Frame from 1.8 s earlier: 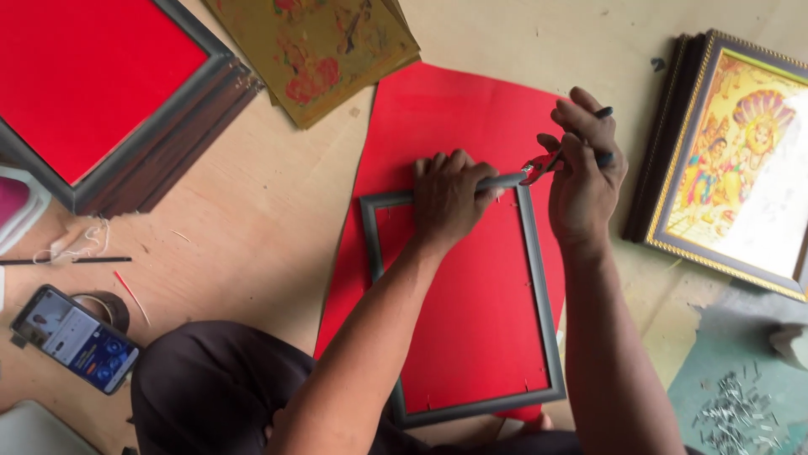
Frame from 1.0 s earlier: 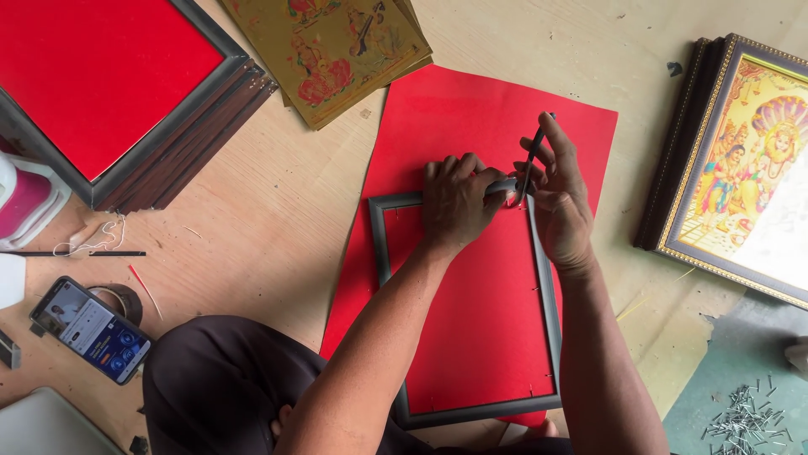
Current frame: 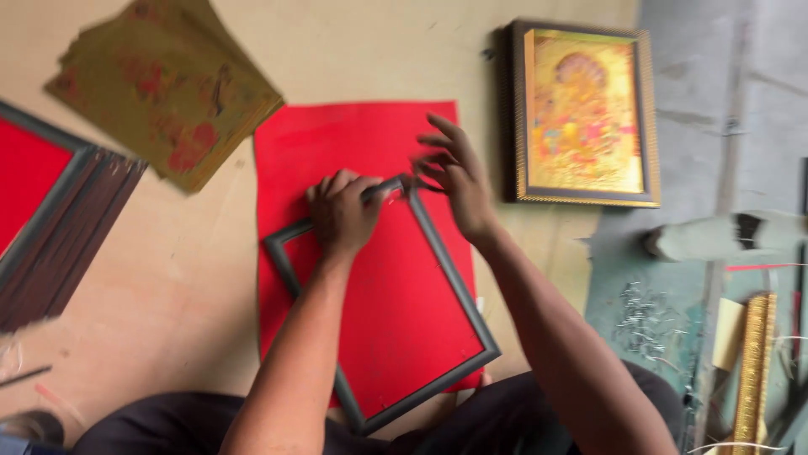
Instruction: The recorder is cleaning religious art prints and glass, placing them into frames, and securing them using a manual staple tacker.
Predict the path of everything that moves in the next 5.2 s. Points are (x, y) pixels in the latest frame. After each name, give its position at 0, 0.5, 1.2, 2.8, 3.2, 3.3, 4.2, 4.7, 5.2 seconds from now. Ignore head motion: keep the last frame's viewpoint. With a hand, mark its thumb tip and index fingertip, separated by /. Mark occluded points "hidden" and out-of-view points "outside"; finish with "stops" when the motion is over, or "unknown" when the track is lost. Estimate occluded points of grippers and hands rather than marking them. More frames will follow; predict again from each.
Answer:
black frame with red backing: (383, 301) (423, 315) stops
pliers with dark handles: (419, 174) (521, 250) (631, 331) stops
framed gold deity picture: (585, 114) (585, 114) (566, 110) (588, 426) outside outside outside outside outside
left hand: (388, 191)/(378, 184) (499, 199)/(478, 182) (517, 179)/(497, 190) (460, 363)/(471, 347) outside/(529, 442) outside outside outside outside
right hand: (450, 173)/(436, 120) (557, 258)/(547, 238) outside outside outside outside outside outside outside

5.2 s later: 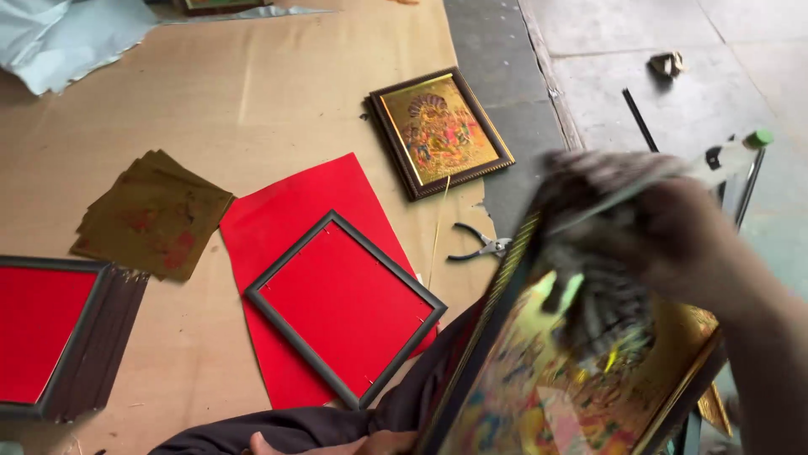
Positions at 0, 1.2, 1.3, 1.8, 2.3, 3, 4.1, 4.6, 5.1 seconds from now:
framed gold deity picture: (574, 367) (579, 374) (599, 397) (498, 424) (489, 432) (493, 423) (461, 393) (457, 371) (432, 370)
checkered cleaning cloth: (606, 259) (662, 257) (634, 275) (487, 326) (618, 351) (612, 333) (521, 355) (461, 369) (533, 443)
left hand: (417, 386)/(417, 367) (434, 397)/(438, 366) (437, 419)/(454, 385) (407, 421)/(412, 408) (399, 414)/(407, 412) (403, 423)/(416, 413) (346, 392)/(372, 359) (347, 392)/(385, 353) (315, 377)/(345, 327)
right hand: (572, 245)/(570, 209) (673, 257)/(674, 223) (630, 293)/(630, 241) (523, 378)/(522, 342) (628, 360)/(624, 351) (622, 331)/(614, 340) unknown

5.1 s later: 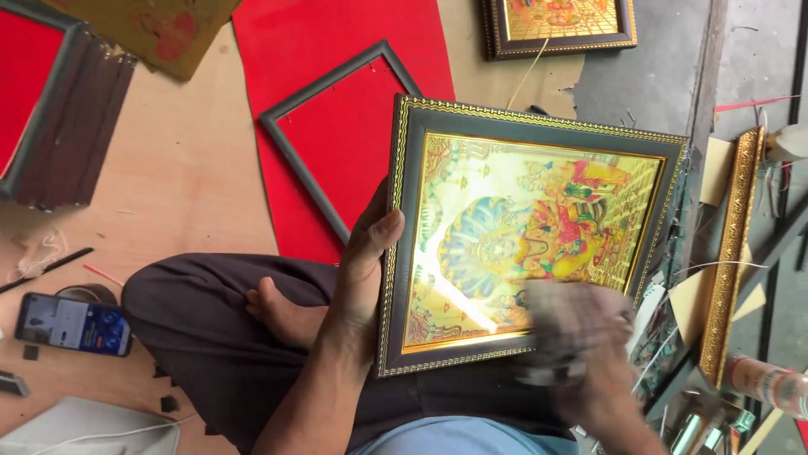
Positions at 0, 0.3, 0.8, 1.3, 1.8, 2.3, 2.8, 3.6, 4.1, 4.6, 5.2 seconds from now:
black frame with red backing: (347, 142) (347, 142) (347, 142) (347, 142) (347, 142) (347, 142) (347, 142) (347, 142) (347, 142) (360, 161) (365, 144)
framed gold deity picture: (528, 238) (506, 232) (519, 231) (502, 263) (537, 186) outside outside outside stops
checkered cleaning cloth: (574, 329) (674, 331) (523, 302) (706, 228) (746, 333) stops
thin gold strip: (528, 73) (528, 73) (528, 73) (528, 73) (528, 73) (528, 73) (527, 33) (547, 71) hidden hidden hidden
left hand: (395, 210)/(426, 162) (371, 198)/(406, 168) (351, 199)/(430, 188) (395, 266)/(407, 223) (389, 149)/(407, 104) (517, 101)/(494, 74) (518, 102)/(509, 103) (518, 109)/(511, 102) (635, 73)/(620, 58) (326, 189)/(271, 182) (351, 181)/(290, 175)
right hand: (545, 360)/(565, 308) (635, 347)/(655, 323) (431, 347)/(453, 287) (634, 214)/(662, 164) (726, 244)/(716, 223) (653, 10)/(646, 4) outside (520, 73)/(531, 70) (682, 55)/(671, 49) unknown

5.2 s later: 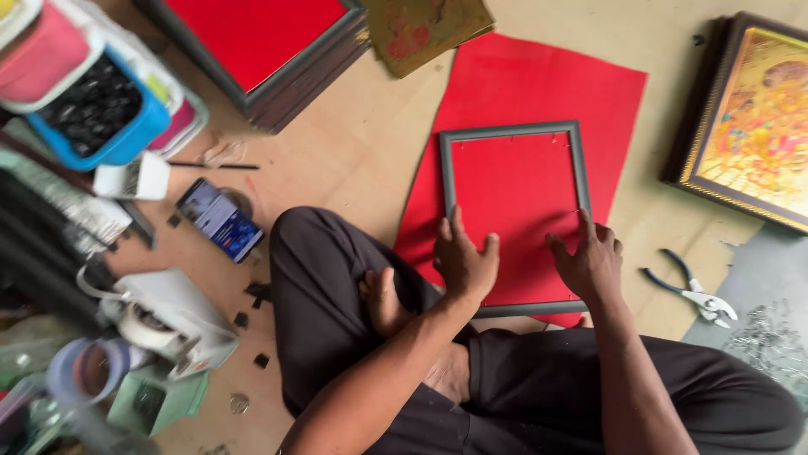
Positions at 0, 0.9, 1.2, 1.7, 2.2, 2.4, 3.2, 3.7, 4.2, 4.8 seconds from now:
black frame with red backing: (518, 217) (531, 208) (518, 239) (516, 248) (508, 249) (498, 246) (501, 243) (499, 247) stops
pliers with dark handles: (692, 292) (692, 292) (692, 292) (692, 292) (692, 292) (692, 292) (692, 292) (664, 304) (658, 284) (673, 240)
left hand: (498, 240)/(453, 207) (548, 145)/(561, 132) (538, 188)/(548, 178) (538, 192)/(549, 184) (538, 194)/(549, 188) (557, 204)/(561, 189) (565, 201)/(564, 190) (580, 216)/(566, 194) (573, 215)/(564, 201) (567, 212)/(562, 198)
right hand: (550, 241)/(585, 212) (534, 296)/(529, 297) (728, 325)/(718, 305) (744, 381)/(756, 389) (796, 397)/(794, 399) (769, 345)/(773, 346) (575, 212)/(577, 217) (659, 326)/(659, 295) (656, 303)/(660, 288) (688, 199)/(675, 210)

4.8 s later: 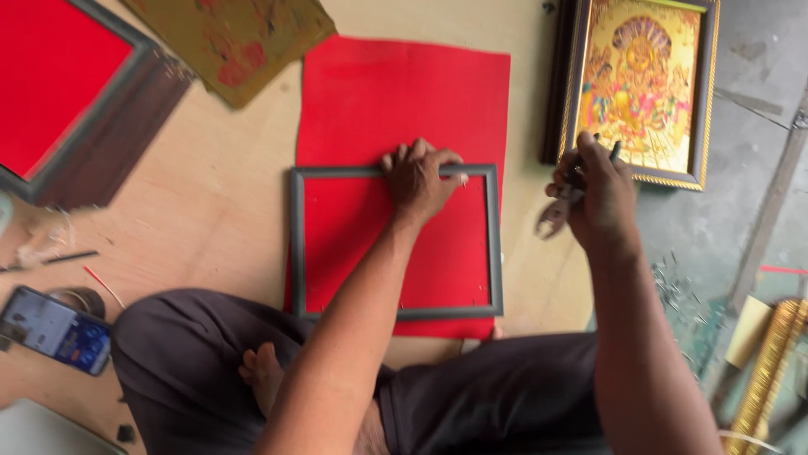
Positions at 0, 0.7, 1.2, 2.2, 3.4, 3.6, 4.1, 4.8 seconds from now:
black frame with red backing: (395, 241) (398, 247) (396, 245) (399, 246) (424, 243) (422, 230) (428, 237) (426, 237)
pliers with dark handles: (568, 200) (483, 149) (474, 152) (472, 159) (720, 234) (785, 276) (711, 302) (744, 334)
left hand: (465, 179)/(456, 165) (462, 180)/(453, 169) (460, 177)/(452, 167) (458, 181)/(448, 166) (421, 173)/(414, 160) (415, 162)/(410, 152) (415, 171)/(411, 154) (415, 172)/(421, 167)
right hand: (581, 143)/(570, 158) (508, 125)/(497, 100) (486, 164)/(467, 114) (475, 186)/(481, 109) (790, 195)/(792, 151) (749, 266)/(762, 253) (703, 302)/(704, 298) (706, 293)/(721, 303)

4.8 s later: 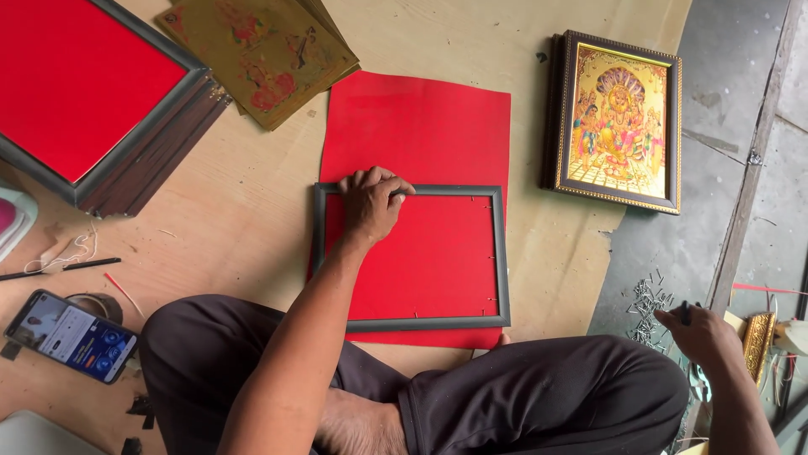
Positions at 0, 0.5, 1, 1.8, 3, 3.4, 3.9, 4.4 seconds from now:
black frame with red backing: (412, 258) (405, 255) (407, 255) (404, 256) (399, 254) (394, 242) (406, 250) (441, 241)
pliers with dark handles: (693, 354) (645, 256) (435, 222) (452, 230) (404, 175) (393, 170) (410, 175) outside
small metal nail: hidden hidden (415, 210) (415, 204) hidden hidden hidden (457, 179)
left hand: (403, 199)/(408, 195) (407, 200)/(407, 186) (401, 199)/(403, 183) (411, 208)/(401, 188) (398, 192)/(392, 186) (392, 192)/(383, 184) (399, 193)/(394, 188) (375, 181)/(360, 165)
right hand: (657, 314)/(671, 324) (603, 257)/(623, 266) (411, 209)/(428, 211) (430, 206)/(434, 200) (412, 191)/(422, 131) (399, 195)/(417, 127) (418, 172)/(428, 133) (770, 262)/(763, 256)

